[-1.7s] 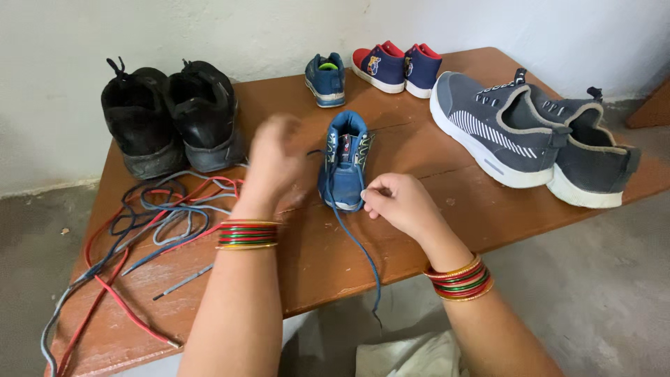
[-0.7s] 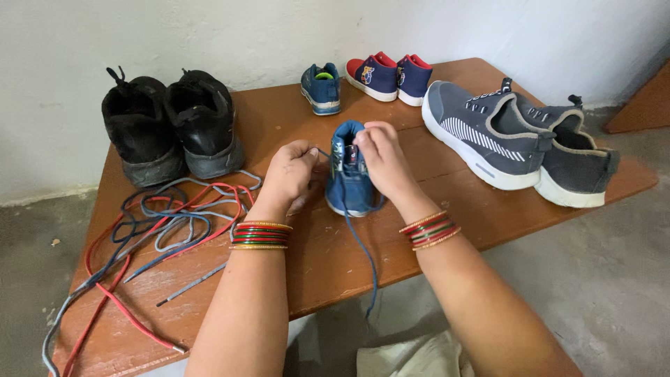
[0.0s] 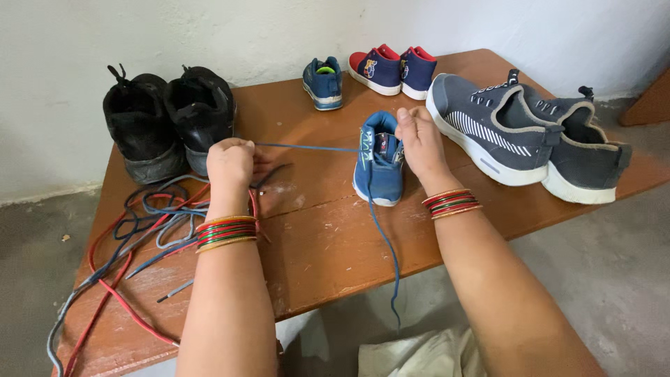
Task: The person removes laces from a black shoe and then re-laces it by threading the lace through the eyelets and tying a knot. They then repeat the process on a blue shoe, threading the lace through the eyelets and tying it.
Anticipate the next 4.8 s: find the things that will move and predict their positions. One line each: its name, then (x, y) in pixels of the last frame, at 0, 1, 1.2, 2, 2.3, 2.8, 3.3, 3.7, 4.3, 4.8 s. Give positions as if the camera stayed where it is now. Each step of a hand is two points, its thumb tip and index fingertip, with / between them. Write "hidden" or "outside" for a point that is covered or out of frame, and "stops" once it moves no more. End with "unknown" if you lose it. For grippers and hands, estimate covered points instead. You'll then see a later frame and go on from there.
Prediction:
small blue sneaker: (379, 160) (370, 193) (370, 193) (370, 193) (370, 193) (332, 189) (341, 182) (345, 185) stops
blue shoelace: (366, 173) (403, 209) (395, 179) (318, 165) (319, 160) (309, 182) (309, 226) (319, 236) (323, 240) (330, 234)
left hand: (250, 143)/(261, 151) (386, 207)/(399, 198) (346, 146)/(354, 149) (312, 144)/(320, 156) (304, 153)/(297, 167) (324, 154)/(326, 159) (331, 168)/(332, 166) (339, 172)/(339, 169) (343, 181)/(346, 178) (351, 177)/(352, 180)
right hand: (403, 112)/(401, 135) (395, 192)/(397, 179) (417, 199)/(411, 200) (320, 157)/(321, 149) (352, 152)/(351, 146) (341, 159)/(336, 138) (359, 175)/(355, 166) stops

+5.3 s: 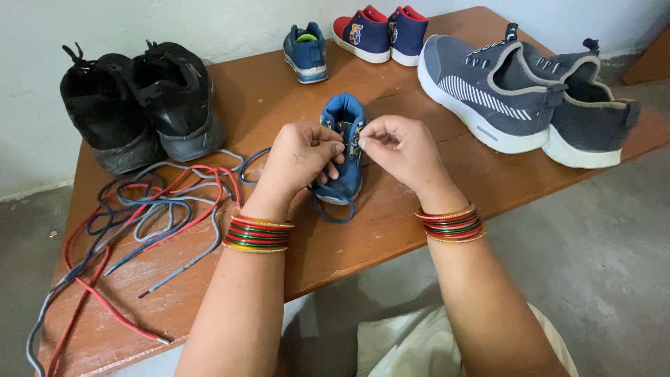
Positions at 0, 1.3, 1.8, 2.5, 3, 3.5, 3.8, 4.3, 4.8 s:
small blue sneaker: (341, 153) (340, 147) (337, 154) (338, 154) (336, 158) (339, 160) (336, 164) (347, 169) (347, 169)
blue shoelace: (329, 207) (351, 145) (350, 142) (334, 162) (346, 142) (357, 137) (363, 151) (343, 151) (308, 155)
left hand: (340, 147)/(343, 146) (301, 122)/(308, 96) (306, 146)/(318, 141) (305, 154)/(324, 140) (304, 154)/(311, 150) (301, 154)/(310, 154) (293, 149)/(305, 122) (297, 159)/(294, 150) (227, 138)/(230, 161)
right hand: (364, 141)/(366, 136) (392, 107)/(386, 113) (466, 95)/(464, 99) (372, 137)/(375, 114) (389, 119)/(383, 122) (450, 107)/(443, 111) (446, 110)/(450, 103) (371, 134)/(365, 108) (369, 129)/(366, 132)

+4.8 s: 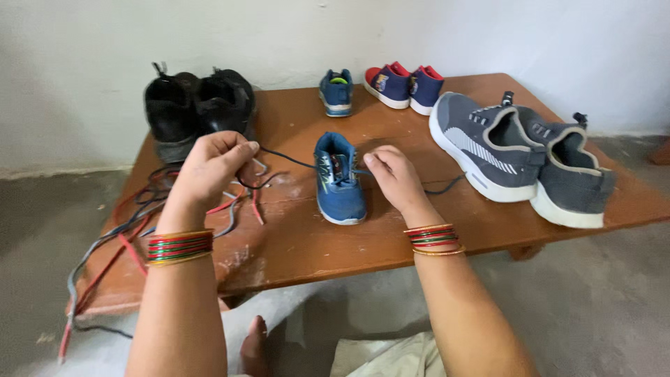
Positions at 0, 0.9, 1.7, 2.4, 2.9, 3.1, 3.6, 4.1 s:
blue shoelace: (312, 167) (373, 192) (429, 194) (318, 213) (320, 184) (322, 181) (318, 183) (336, 181)
left hand: (254, 144)/(253, 162) (410, 141)/(387, 161) (412, 150)/(404, 159) (332, 163)/(331, 168) (292, 115)/(296, 123) (248, 68)/(259, 79) (259, 71)/(270, 81) (217, 3)/(237, 16)
right hand: (369, 157)/(368, 159) (398, 155)/(388, 153) (372, 163)/(368, 175) (356, 168)/(362, 160) (369, 157)/(368, 157) stops

